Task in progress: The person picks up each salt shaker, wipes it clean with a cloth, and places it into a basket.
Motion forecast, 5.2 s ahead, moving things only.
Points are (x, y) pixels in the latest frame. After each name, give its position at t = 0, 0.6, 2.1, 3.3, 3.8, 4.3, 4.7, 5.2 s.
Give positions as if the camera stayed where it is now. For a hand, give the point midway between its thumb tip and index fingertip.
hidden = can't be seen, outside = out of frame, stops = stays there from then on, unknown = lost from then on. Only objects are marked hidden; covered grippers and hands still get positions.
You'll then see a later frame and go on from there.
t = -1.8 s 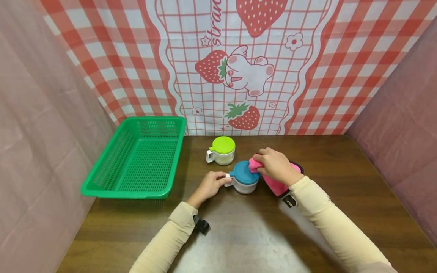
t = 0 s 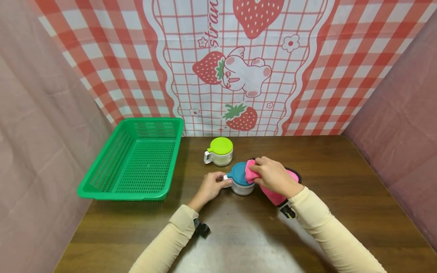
pink cleaning cloth: (272, 190) (270, 193) (261, 183) (271, 180) (276, 186) (277, 188) (275, 189) (273, 190)
right hand: (254, 175) (252, 178) (240, 172) (255, 165) (258, 171) (258, 174) stops

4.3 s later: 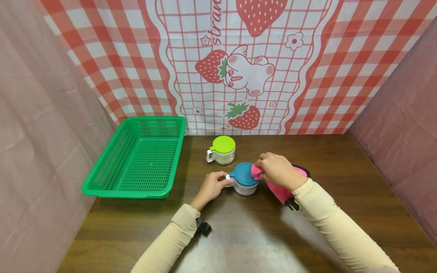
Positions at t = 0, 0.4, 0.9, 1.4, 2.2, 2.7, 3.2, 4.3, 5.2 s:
pink cleaning cloth: (279, 187) (278, 189) (276, 189) (273, 189) (268, 187) (263, 183) (263, 182) (263, 178) (269, 180)
right hand: (261, 173) (260, 173) (258, 173) (255, 175) (249, 173) (246, 170) (244, 168) (246, 164) (250, 165)

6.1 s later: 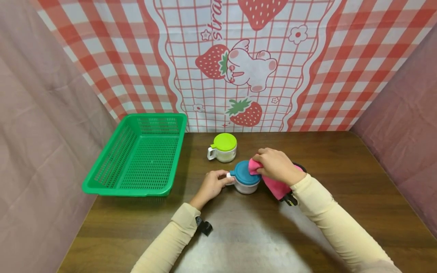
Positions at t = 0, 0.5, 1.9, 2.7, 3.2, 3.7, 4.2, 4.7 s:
pink cleaning cloth: (276, 183) (278, 186) (275, 188) (269, 184) (265, 181) (260, 176) (267, 176) (273, 182)
right hand: (257, 167) (258, 169) (255, 171) (250, 168) (247, 166) (243, 162) (249, 160) (258, 163)

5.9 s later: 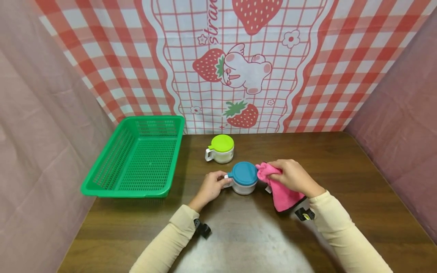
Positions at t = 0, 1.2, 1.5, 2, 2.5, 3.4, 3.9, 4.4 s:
salt shaker with blue lid: (244, 177) (236, 168) (230, 163) (216, 150) (204, 143) (174, 127) (164, 127) (155, 126)
left hand: (235, 178) (226, 171) (220, 166) (205, 154) (195, 146) (166, 132) (158, 131) (150, 131)
right hand: (270, 171) (272, 173) (273, 174) (274, 177) (274, 176) (275, 178) (277, 175) (279, 176)

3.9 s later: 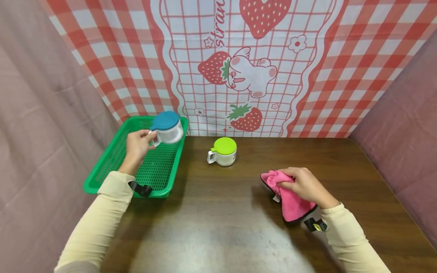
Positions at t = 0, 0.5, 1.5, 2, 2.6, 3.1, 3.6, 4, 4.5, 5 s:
salt shaker with blue lid: (167, 127) (160, 127) (148, 126) (146, 133) (145, 137) stops
left hand: (161, 132) (154, 131) (143, 129) (142, 135) (141, 140) (140, 142) (139, 142) (135, 139) (147, 122) (156, 114)

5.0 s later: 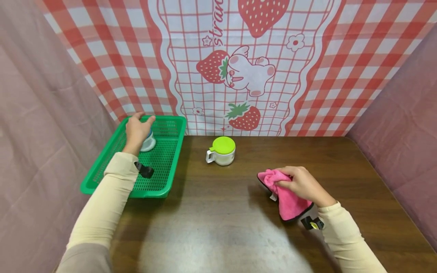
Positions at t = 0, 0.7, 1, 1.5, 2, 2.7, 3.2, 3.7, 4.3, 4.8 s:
left hand: (154, 113) (175, 118) (182, 122) (190, 125) (199, 130) (209, 140) (211, 145) (211, 149) (213, 151) (215, 151)

